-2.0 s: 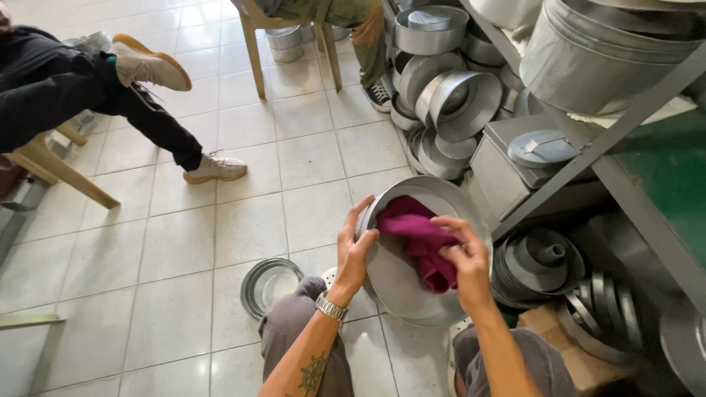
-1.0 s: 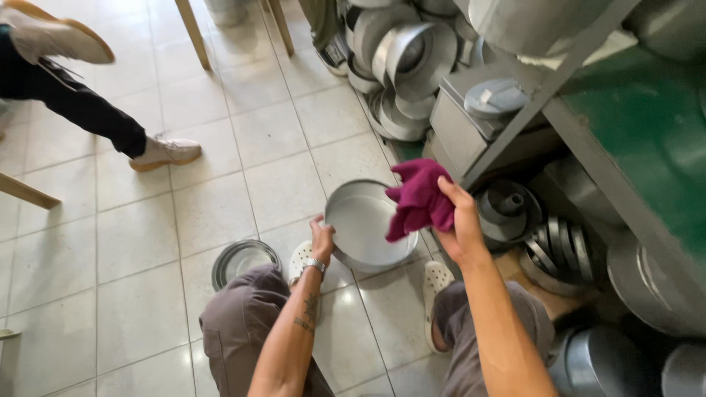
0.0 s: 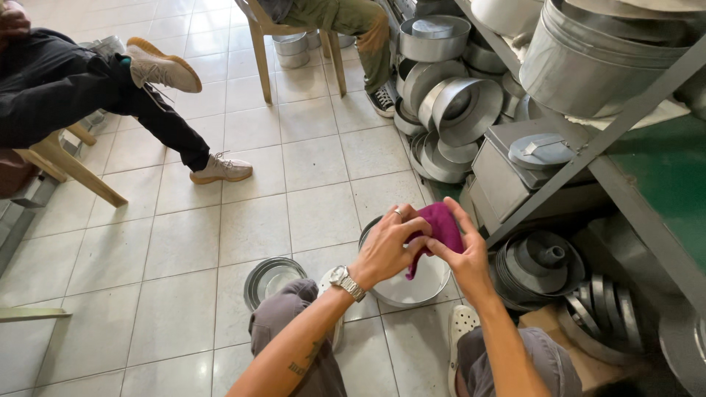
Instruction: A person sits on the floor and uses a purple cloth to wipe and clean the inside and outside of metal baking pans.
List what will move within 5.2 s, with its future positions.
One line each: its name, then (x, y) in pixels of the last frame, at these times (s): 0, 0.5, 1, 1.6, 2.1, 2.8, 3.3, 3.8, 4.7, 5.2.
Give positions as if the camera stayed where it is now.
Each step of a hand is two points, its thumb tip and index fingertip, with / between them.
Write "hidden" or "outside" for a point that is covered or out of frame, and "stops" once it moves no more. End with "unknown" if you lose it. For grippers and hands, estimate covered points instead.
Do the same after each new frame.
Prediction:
purple cloth: (438, 229) (418, 242) (423, 272) (409, 264) (427, 257) (446, 252) (422, 257) (422, 274) (428, 276) (422, 271)
left hand: (427, 241)/(427, 235) (416, 226)/(411, 225) (429, 239)/(414, 229) (344, 190)/(347, 214) (337, 192)/(351, 205) (350, 207)/(343, 215) (418, 238)/(423, 235) (416, 241)/(418, 240) (418, 236)/(420, 233) (423, 238)/(423, 235)
right hand: (429, 240)/(451, 193) (407, 252)/(417, 212) (411, 236)/(410, 237) (438, 284)/(441, 287) (503, 267)/(501, 268) (538, 252)/(545, 243) (442, 267)/(437, 238) (431, 239)/(435, 241) (424, 248)/(421, 242) (428, 243)/(432, 238)

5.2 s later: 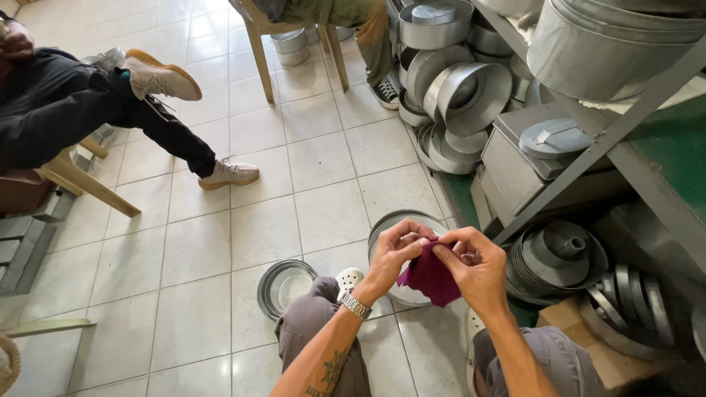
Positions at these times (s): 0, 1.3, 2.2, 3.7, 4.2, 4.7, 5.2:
purple cloth: (430, 275) (425, 252) (422, 262) (474, 234) (475, 233) (461, 248) (459, 250)
round metal baking pan: (410, 259) (410, 259) (410, 259) (422, 229) (429, 259) (434, 265) (430, 260)
left hand: (429, 240)/(430, 236) (391, 220)/(383, 215) (406, 228)/(401, 205) (385, 196)/(383, 189) (419, 214)/(402, 201) (436, 230)/(418, 211) (427, 230)/(409, 208)
right hand: (435, 245)/(439, 239) (459, 239)/(472, 231) (419, 270)/(421, 247) (474, 233)/(480, 218) (483, 234)/(490, 222) (448, 233)/(457, 218) (462, 229)/(458, 215)

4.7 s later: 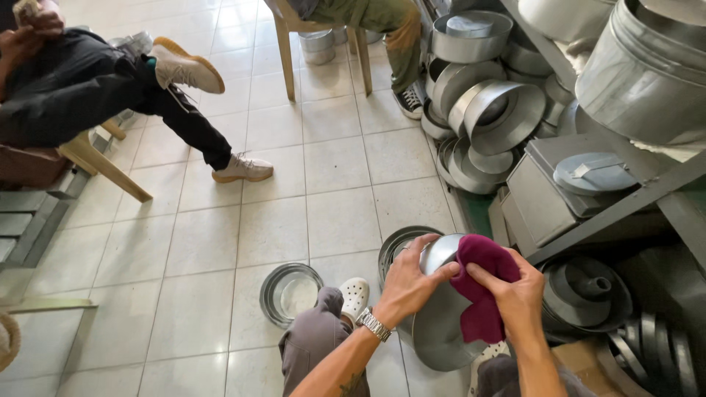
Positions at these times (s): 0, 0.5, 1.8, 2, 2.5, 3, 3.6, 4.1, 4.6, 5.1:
purple cloth: (481, 282) (478, 283) (437, 342) (470, 310) (477, 311) (491, 295) (436, 339) (438, 343) (484, 302) (435, 325)
round metal baking pan: (455, 303) (455, 297) (439, 271) (440, 280) (441, 283) (433, 230) (443, 261) (444, 266) (430, 258) (445, 278)
left hand: (459, 265)/(438, 237) (449, 263)/(429, 234) (417, 253)/(407, 221) (415, 254)/(408, 222) (427, 259)/(418, 224) (415, 208)/(372, 154) (422, 242)/(408, 214) (416, 246)/(403, 216) (390, 234)/(379, 205) (426, 252)/(412, 222)
right hand: (469, 265)/(479, 250) (483, 261)/(480, 246) (417, 334)/(399, 308) (453, 295)/(453, 284) (465, 266)/(465, 278) (491, 268)/(504, 256) (433, 334)/(405, 311) (447, 346)/(403, 319) (502, 280)/(497, 259) (458, 336)/(427, 315)

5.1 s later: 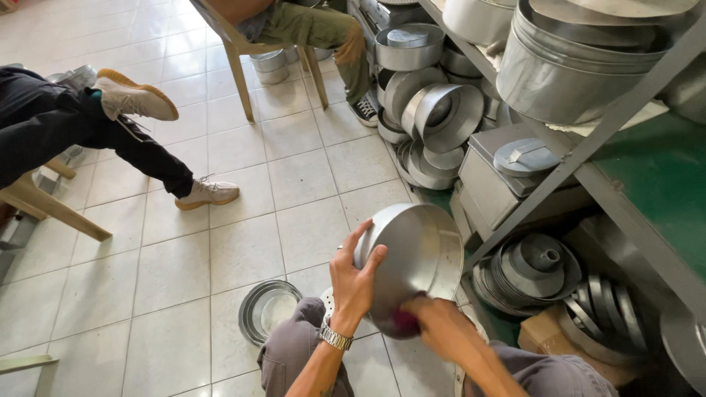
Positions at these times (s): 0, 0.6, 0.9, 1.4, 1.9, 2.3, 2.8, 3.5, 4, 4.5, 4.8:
purple cloth: (408, 316) (392, 317) (400, 304) (432, 275) (432, 288) (436, 289) (433, 289) (447, 296) (473, 302) (419, 283) (438, 263)
round metal baking pan: (408, 268) (405, 263) (401, 262) (404, 276) (415, 280) (419, 264) (421, 264) (420, 274) (418, 333) (398, 302) (407, 291)
left hand: (385, 245)/(372, 220) (378, 242)/(367, 221) (384, 243)/(370, 221) (394, 250)/(377, 227) (424, 269)/(405, 236) (417, 288)/(402, 230) (405, 298)/(401, 238) (387, 197)/(387, 139) (426, 309)/(407, 307) (394, 287)/(402, 284) (399, 277)/(391, 292)
right hand: (430, 324)/(401, 308) (404, 333)/(374, 295) (393, 310)/(393, 293) (439, 274)/(435, 267) (434, 259)/(430, 260) (427, 256)/(428, 253) (425, 253)/(428, 255) (421, 269)/(425, 267) (449, 308)/(434, 294) (435, 303)/(413, 266) (445, 276)/(430, 241)

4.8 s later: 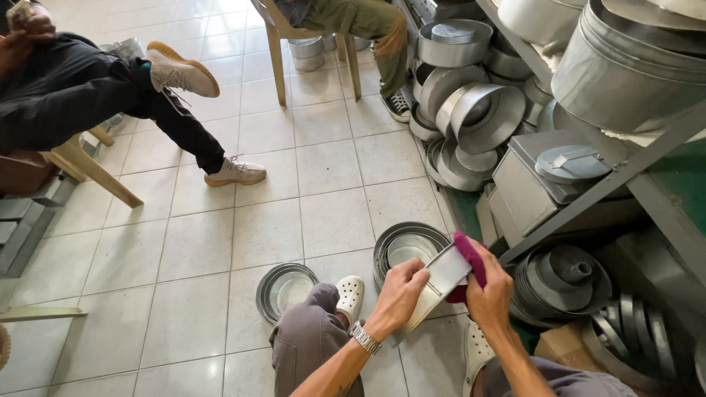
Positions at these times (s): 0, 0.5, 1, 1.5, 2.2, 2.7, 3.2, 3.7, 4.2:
purple cloth: (468, 262) (491, 294) (465, 290) (491, 296) (434, 283) (448, 291) (451, 275) (465, 272) (422, 271)
round metal baking pan: (434, 287) (460, 288) (442, 295) (468, 285) (433, 289) (453, 309) (449, 300) (444, 284) (425, 259)
left hand: (426, 272)/(417, 285) (441, 274)/(427, 292) (443, 266)/(425, 288) (450, 276)/(425, 297) (429, 262)/(430, 266) (421, 262)/(435, 269) (426, 254)/(434, 279) (422, 295)/(435, 286) (388, 229)/(390, 242)
right hand: (473, 276)/(461, 239) (533, 264)/(504, 248) (497, 267)/(474, 244) (527, 257)/(505, 254) (444, 290)/(425, 270) (441, 311)/(423, 282) (437, 305)/(422, 277) (482, 249)/(478, 233) (425, 321)/(400, 300)

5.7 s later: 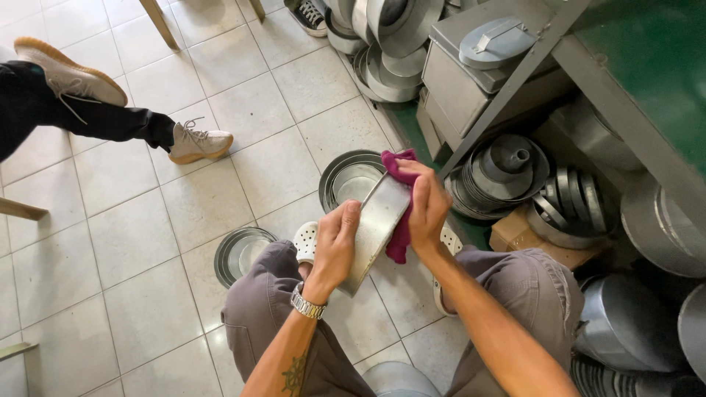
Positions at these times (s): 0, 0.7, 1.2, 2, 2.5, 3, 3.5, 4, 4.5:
purple cloth: (402, 198) (426, 208) (361, 193) (385, 205) (363, 212) (473, 193) (376, 189) (452, 248) (396, 236)
round metal baking pan: (375, 229) (392, 211) (359, 181) (391, 228) (401, 174) (407, 204) (404, 210) (372, 257) (379, 188)
left hand: (351, 203)/(365, 229) (348, 220)/(366, 203) (317, 181)/(319, 183) (369, 207)/(375, 234) (389, 213)/(371, 241) (374, 230)/(358, 261) (355, 201)/(352, 232) (348, 212)/(334, 231) (341, 185)/(317, 156)
right hand: (428, 178)/(398, 173) (445, 168)/(433, 169) (362, 244)/(340, 213) (397, 223)/(371, 185) (409, 208)/(389, 202) (461, 169)/(448, 162) (373, 227)/(356, 194) (449, 228)/(416, 213) (364, 227)/(380, 217)

